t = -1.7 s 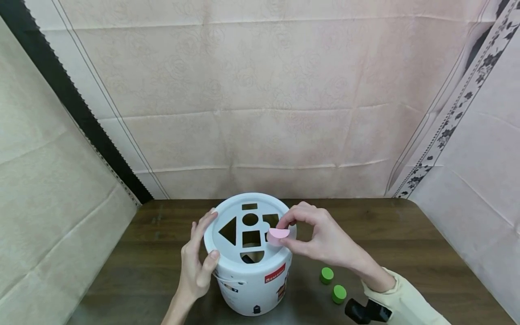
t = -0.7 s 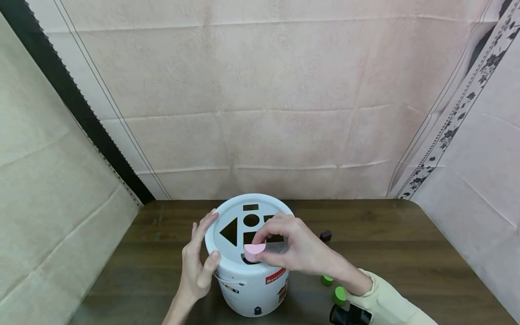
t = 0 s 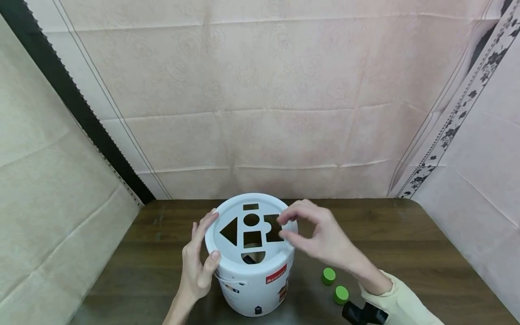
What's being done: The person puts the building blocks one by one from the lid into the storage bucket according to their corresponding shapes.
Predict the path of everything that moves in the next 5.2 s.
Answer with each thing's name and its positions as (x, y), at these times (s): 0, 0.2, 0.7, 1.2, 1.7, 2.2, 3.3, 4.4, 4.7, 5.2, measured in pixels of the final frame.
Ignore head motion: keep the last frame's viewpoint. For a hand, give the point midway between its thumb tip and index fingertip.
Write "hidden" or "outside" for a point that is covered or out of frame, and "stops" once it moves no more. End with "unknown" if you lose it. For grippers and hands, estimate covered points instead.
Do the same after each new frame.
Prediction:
dark brown rectangular block: (326, 236) (326, 236) (326, 236) (326, 236) (326, 236) (325, 235) (319, 218) (300, 196) (285, 196) (261, 199)
right hand: (279, 230) (306, 218) (334, 220) (336, 228) (330, 232) (327, 233) (321, 218) (302, 197) (287, 196) (263, 198)

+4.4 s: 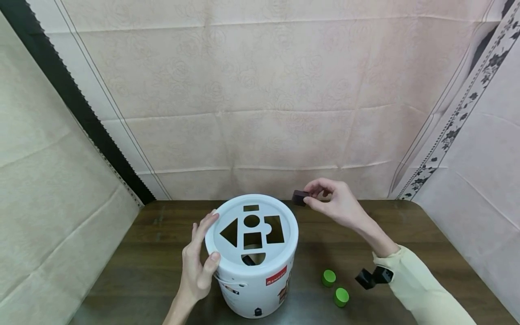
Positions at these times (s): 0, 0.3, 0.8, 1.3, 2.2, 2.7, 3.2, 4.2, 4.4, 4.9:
dark brown rectangular block: (301, 198) (284, 197) (261, 200) (252, 203) hidden hidden hidden hidden hidden hidden
right hand: (303, 198) (288, 197) (263, 199) (254, 202) (308, 206) (338, 250) (337, 268) (329, 276) stops

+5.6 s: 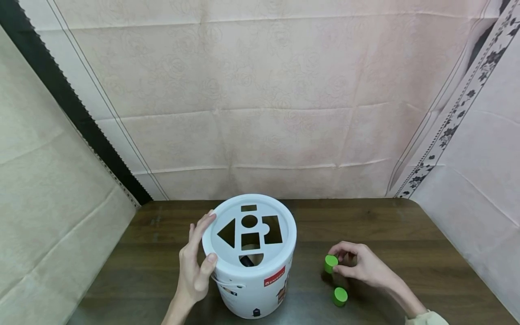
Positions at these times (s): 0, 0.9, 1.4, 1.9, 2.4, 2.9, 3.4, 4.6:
green cylinder block: (331, 264) (325, 231) (314, 214) (282, 210) (259, 212) (251, 216) hidden hidden
right hand: (330, 263) (324, 231) (314, 214) (282, 211) (260, 211) (251, 215) (265, 206) (349, 281)

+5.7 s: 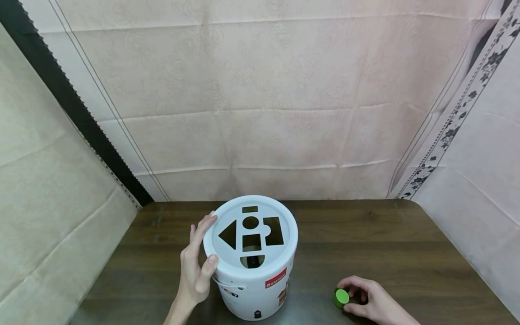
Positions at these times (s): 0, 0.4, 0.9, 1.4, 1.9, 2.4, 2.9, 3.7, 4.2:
green cylinder block: (341, 298) (341, 298) (344, 284) (342, 263) (332, 245) (311, 230) (291, 222) (265, 218) hidden
right hand: (340, 297) (340, 297) (341, 284) (339, 263) (330, 245) (309, 230) (289, 221) (263, 218) unknown

